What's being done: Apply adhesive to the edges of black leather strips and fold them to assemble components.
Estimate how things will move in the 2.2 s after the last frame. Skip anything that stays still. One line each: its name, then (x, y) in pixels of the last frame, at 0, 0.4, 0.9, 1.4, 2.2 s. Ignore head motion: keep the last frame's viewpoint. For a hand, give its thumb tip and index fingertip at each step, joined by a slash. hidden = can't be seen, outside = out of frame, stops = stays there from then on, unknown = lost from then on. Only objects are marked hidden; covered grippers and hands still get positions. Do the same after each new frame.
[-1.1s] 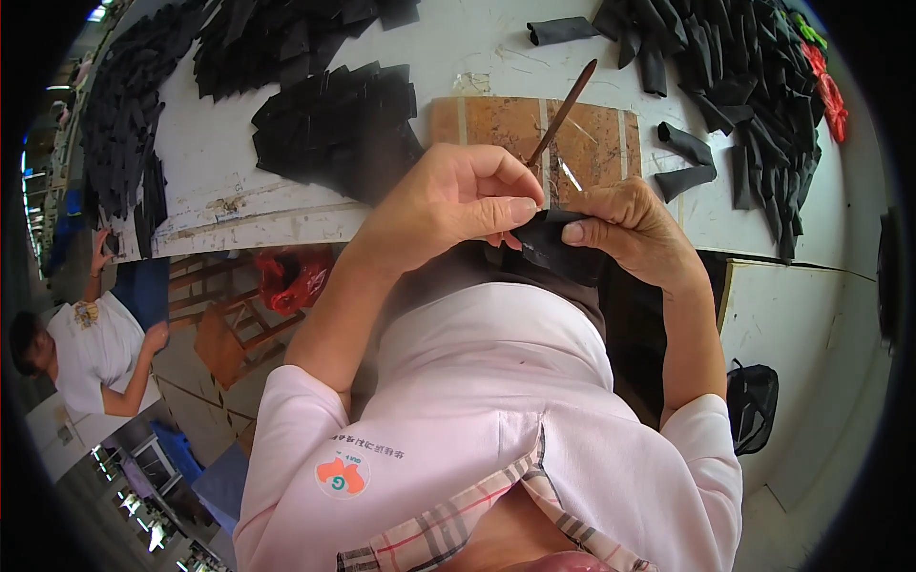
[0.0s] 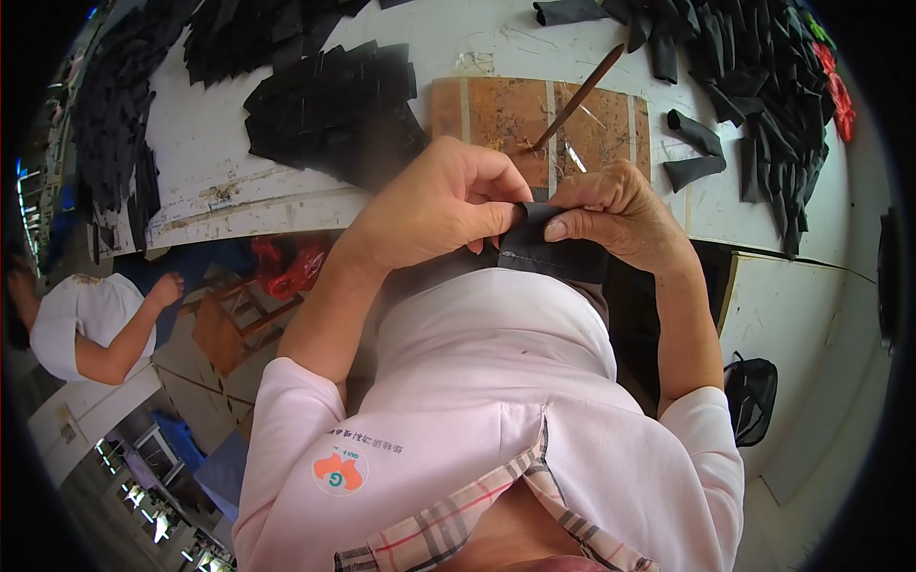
black leather piece: (547, 243) (552, 142) (524, 190) (541, 181) (645, 136)
left hand: (521, 219)/(524, 213) (514, 170)/(514, 166) (518, 177)/(520, 152) (514, 186)/(524, 153) (609, 99)/(622, 60)
right hand: (543, 239)/(540, 225) (525, 179)/(533, 164) (542, 176)/(542, 176) (562, 163)/(556, 184) (686, 83)/(653, 117)

